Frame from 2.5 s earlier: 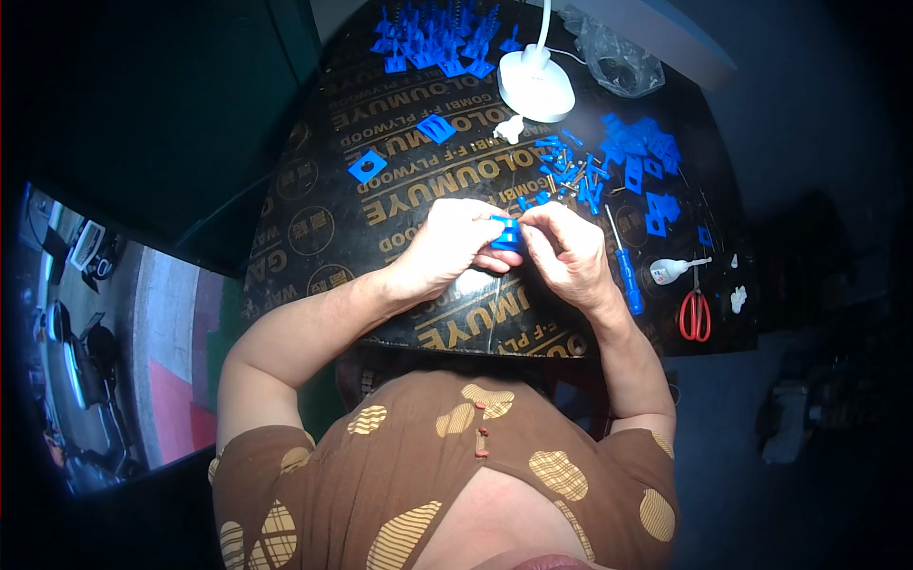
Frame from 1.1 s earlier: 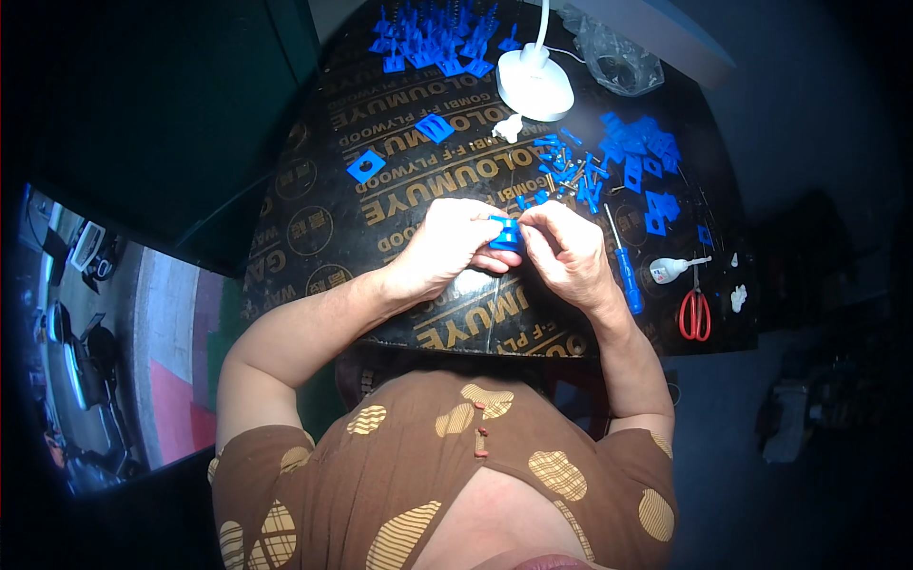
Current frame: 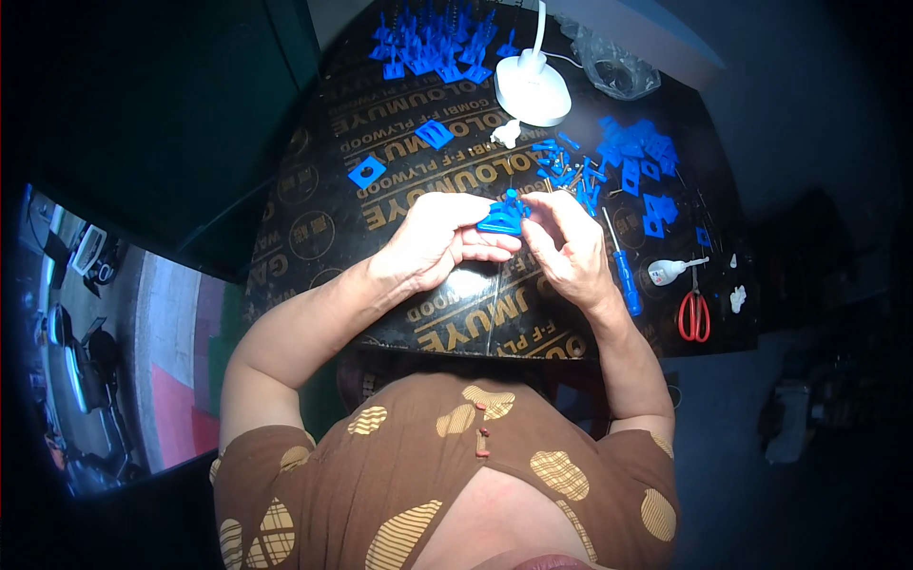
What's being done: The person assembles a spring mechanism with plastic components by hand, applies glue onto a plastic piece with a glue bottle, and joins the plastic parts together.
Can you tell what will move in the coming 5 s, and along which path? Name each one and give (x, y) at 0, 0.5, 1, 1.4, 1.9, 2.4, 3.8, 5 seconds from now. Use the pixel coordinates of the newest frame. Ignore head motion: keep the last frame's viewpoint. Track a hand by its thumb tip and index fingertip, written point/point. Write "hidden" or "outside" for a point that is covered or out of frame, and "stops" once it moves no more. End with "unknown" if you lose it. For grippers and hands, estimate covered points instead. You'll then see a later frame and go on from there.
blue plastic spring assembly: (504, 217) (502, 222) (516, 214) (520, 213) (526, 216) (527, 220) (524, 218) hidden
left hand: (482, 198)/(505, 214) (487, 202)/(508, 222) (495, 209)/(511, 224) (509, 218)/(514, 228) (513, 223)/(516, 231) unknown
right hand: (527, 226)/(527, 200) (512, 234)/(519, 222) (530, 217)/(524, 222) (535, 213)/(526, 219) (556, 213)/(541, 209) (554, 215)/(538, 210) (554, 214)/(542, 209) (699, 319)/(695, 307)

